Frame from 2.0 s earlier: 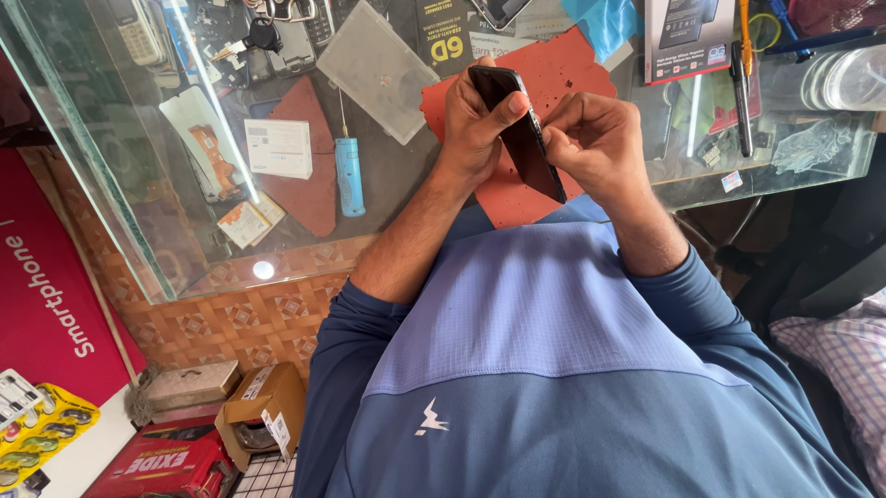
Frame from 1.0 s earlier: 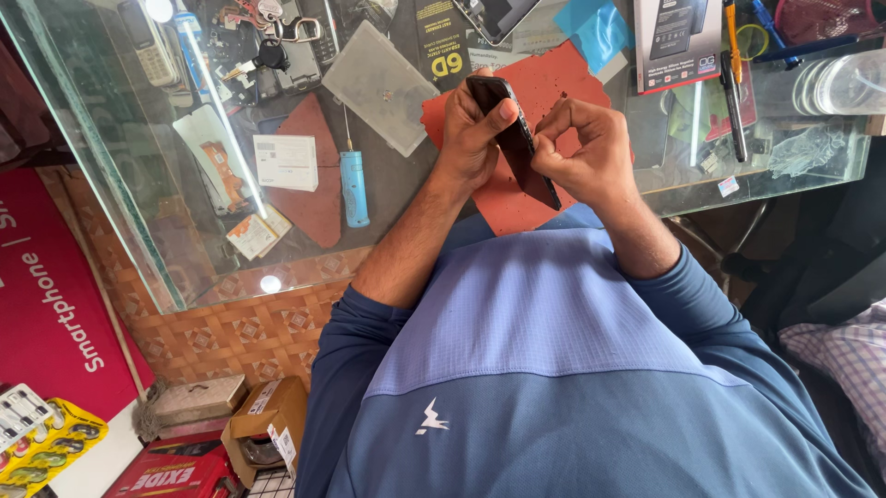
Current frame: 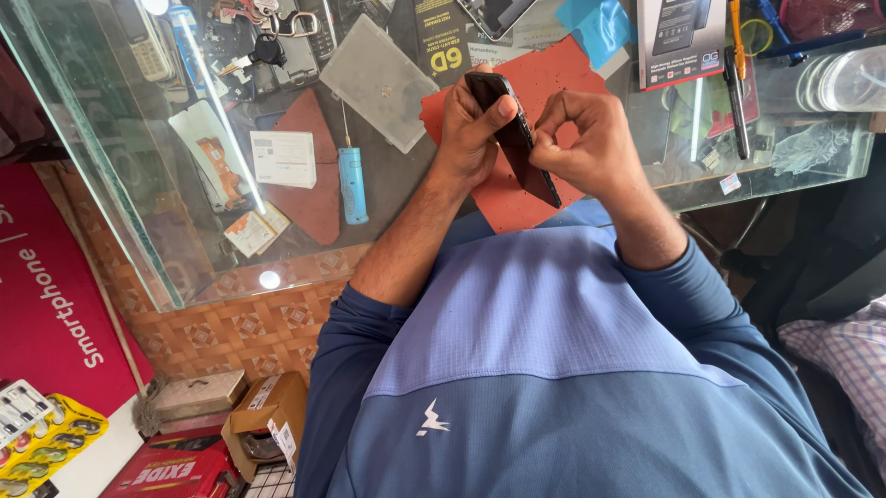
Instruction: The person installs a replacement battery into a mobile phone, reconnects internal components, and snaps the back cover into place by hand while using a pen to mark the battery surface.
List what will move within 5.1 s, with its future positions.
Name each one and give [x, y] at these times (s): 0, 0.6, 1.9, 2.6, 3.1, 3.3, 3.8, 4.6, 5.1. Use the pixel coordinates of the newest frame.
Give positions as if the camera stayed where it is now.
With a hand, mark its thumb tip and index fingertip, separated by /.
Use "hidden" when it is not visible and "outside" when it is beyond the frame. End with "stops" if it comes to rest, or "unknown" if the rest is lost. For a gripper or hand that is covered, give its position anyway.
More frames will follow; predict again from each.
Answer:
black Oppo smartphone with exposed battery: [515, 140] [514, 139] [515, 139] [516, 139] [516, 138] [516, 137] [529, 115] [536, 110] [539, 114]
left hand: [510, 100]/[495, 97] [509, 100]/[497, 98] [511, 99]/[498, 97] [511, 97]/[500, 97] [510, 97]/[497, 95] [511, 96]/[498, 92] [510, 88]/[517, 64] [504, 94]/[500, 49] [495, 115]/[495, 61]
right hand: [540, 142]/[549, 142] [542, 141]/[548, 141] [542, 141]/[550, 141] [541, 140]/[549, 139] [541, 140]/[550, 139] [543, 139]/[551, 140] [549, 141]/[553, 112] [557, 134]/[555, 105] [562, 135]/[568, 114]

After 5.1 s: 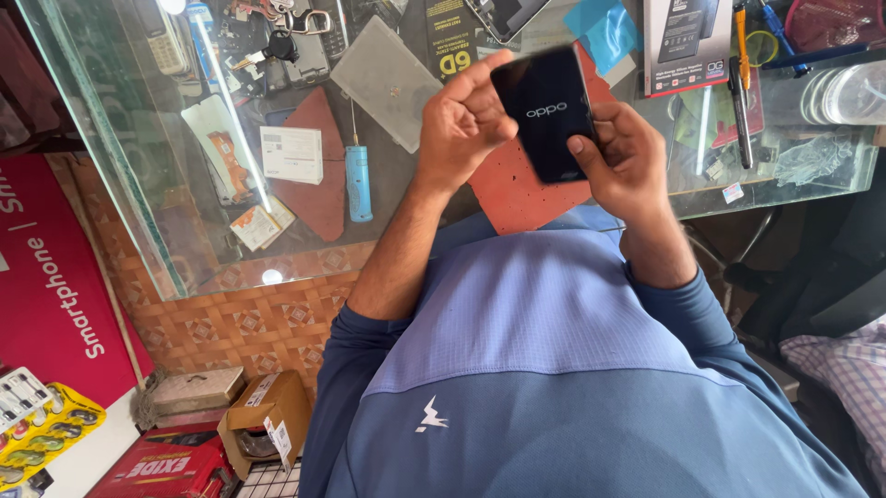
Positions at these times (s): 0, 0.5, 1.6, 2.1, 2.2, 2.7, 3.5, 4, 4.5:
black Oppo smartphone with exposed battery: [548, 116] [540, 137] [563, 88] [545, 134] stops
silver and black phone housing frame: [507, 15] [507, 15] [507, 15] [507, 15] [507, 15] [536, 2] outside [549, 42] [566, 102]
left hand: [506, 114]/[507, 63] [517, 190]/[505, 133] [452, 153]/[434, 49] [446, 75]/[445, 45] [476, 61]/[461, 29] [531, 33]/outside [534, 30]/outside [542, 104]/[553, 37] [492, 96]/[492, 59]
right hand: [570, 138]/[576, 117] [554, 158]/[534, 147] [596, 95]/[596, 81] [565, 145]/[552, 135] [559, 159]/[545, 144] [550, 161]/[554, 146] [537, 100]/[545, 49] [523, 140]/[584, 28] [595, 167]/[631, 74]

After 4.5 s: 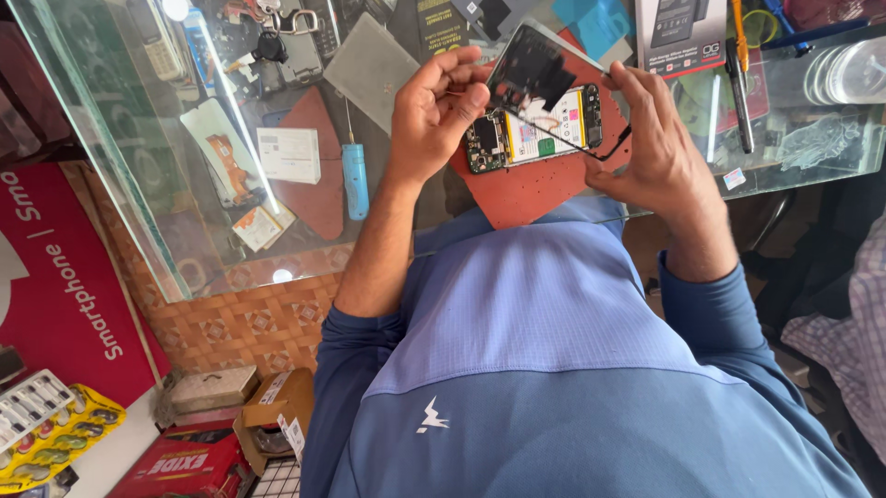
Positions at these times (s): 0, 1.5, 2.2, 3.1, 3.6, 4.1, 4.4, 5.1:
silver and black phone housing frame: [556, 94] [540, 191] [539, 190] [538, 189] [540, 190] [540, 192] [540, 192] [552, 188]
left hand: [482, 91]/[481, 54] [483, 204]/[482, 199] stops
right hand: [589, 159]/[621, 63] [526, 172]/[515, 167] [532, 168]/[509, 158] [529, 172]/[513, 164] [528, 175]/[517, 163] [526, 174]/[512, 165] [525, 176]/[510, 163] [653, 24]/[656, 53]

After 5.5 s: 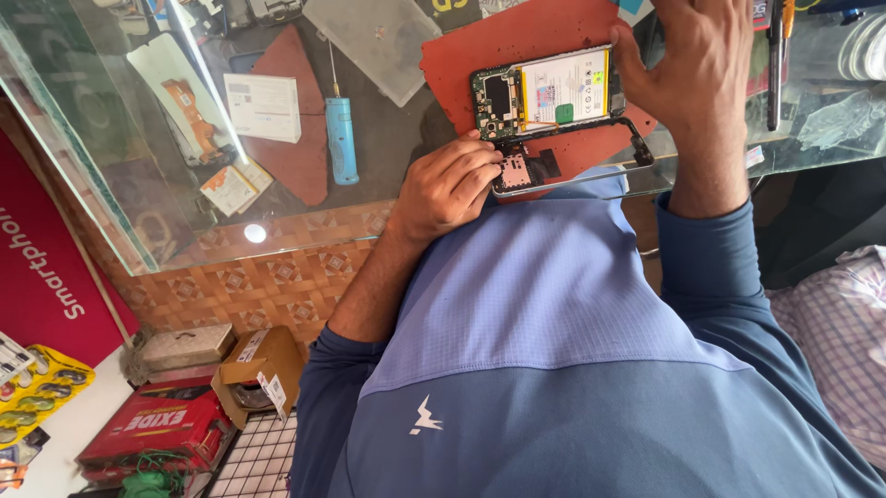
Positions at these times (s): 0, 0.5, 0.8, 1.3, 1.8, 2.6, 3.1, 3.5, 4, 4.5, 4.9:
black Oppo smartphone with exposed battery: [545, 93] [545, 93] [545, 93] [545, 93] [545, 93] [553, 100] [554, 97] [554, 96] [558, 97] stops
silver and black phone housing frame: [569, 159] [563, 164] [563, 168] [567, 162] [567, 114] [552, 99] [553, 96] [553, 95] [557, 97] stops
left hand: [492, 171]/[496, 165] [493, 172]/[496, 164] [490, 176]/[496, 164] [492, 179]/[495, 166] [489, 149]/[483, 117] [497, 164]/[485, 83] [500, 150]/[480, 93] [497, 148]/[479, 97] [500, 152]/[485, 100] [504, 157]/[487, 103] [519, 148]/[489, 98]
right hand: [638, 39]/[651, 7] [535, 148]/[527, 124] [531, 154]/[527, 129] [601, 94]/[593, 86] [661, 122]/[709, 58] [601, 137]/[628, 35] [602, 136]/[627, 37] [621, 134]/[637, 36] [627, 131]/[631, 55] [617, 133]/[636, 50] [579, 140]/[644, 44]

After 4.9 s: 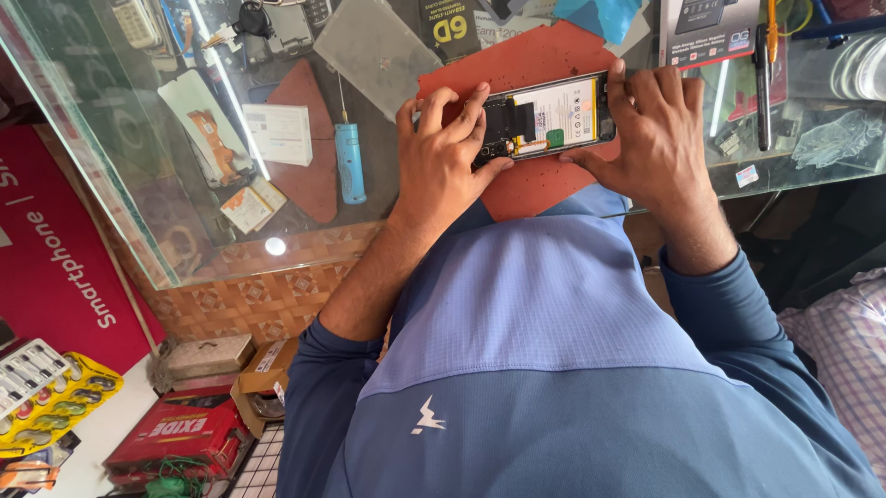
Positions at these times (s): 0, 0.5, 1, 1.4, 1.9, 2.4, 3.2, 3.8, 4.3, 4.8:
black Oppo smartphone with exposed battery: [545, 116] [545, 118] [542, 119] [542, 119] [549, 112] [535, 117] [566, 112] stops
silver and black phone housing frame: [545, 116] [545, 118] [542, 119] [542, 120] [549, 115] [535, 119] [566, 115] stops
left hand: [508, 167]/[476, 121] [507, 168]/[474, 125] [515, 161]/[477, 122] [516, 164]/[480, 123] [505, 149]/[485, 121] [501, 131]/[501, 113] [518, 117]/[510, 135] [521, 113]/[509, 132] [518, 109]/[526, 99] [522, 114]/[517, 120]
right hand: [565, 158]/[621, 67] [569, 161]/[619, 71] [547, 162]/[620, 70] [548, 160]/[620, 74] [574, 158]/[587, 94] [575, 122]/[571, 107] [579, 124]/[578, 105] [660, 110]/[686, 84] [851, 121]/[859, 115] [857, 108]/[861, 108]

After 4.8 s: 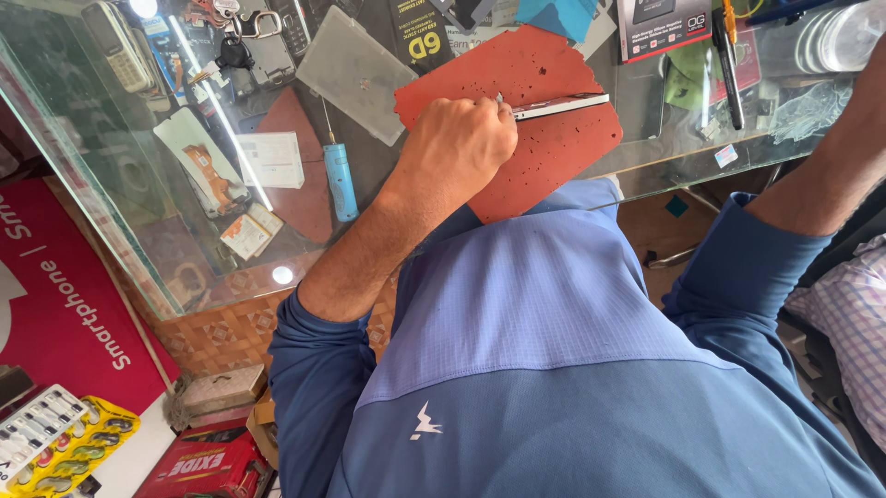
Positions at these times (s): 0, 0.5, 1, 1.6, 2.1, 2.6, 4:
black Oppo smartphone with exposed battery: [532, 108] [535, 106] [532, 105] [530, 102] [527, 95] [523, 94] [520, 91]
silver and black phone housing frame: [532, 112] [535, 110] [532, 108] [530, 101] [526, 91] [522, 87] [519, 84]
metal tweezers: hidden hidden hidden [592, 134] [603, 119] [588, 116] [559, 135]
left hand: [491, 118]/[487, 124] [493, 119]/[496, 108] [492, 112]/[485, 123] [490, 109]/[480, 112] [487, 95]/[475, 105] [485, 93]/[477, 96] [487, 84]/[477, 94]
right hand: [832, 76]/[836, 75] [841, 26]/[845, 33] [849, 96]/[845, 105] [572, 143]/[586, 127] [563, 116]/[595, 97] [547, 105]/[574, 98] [527, 118]/[555, 118]

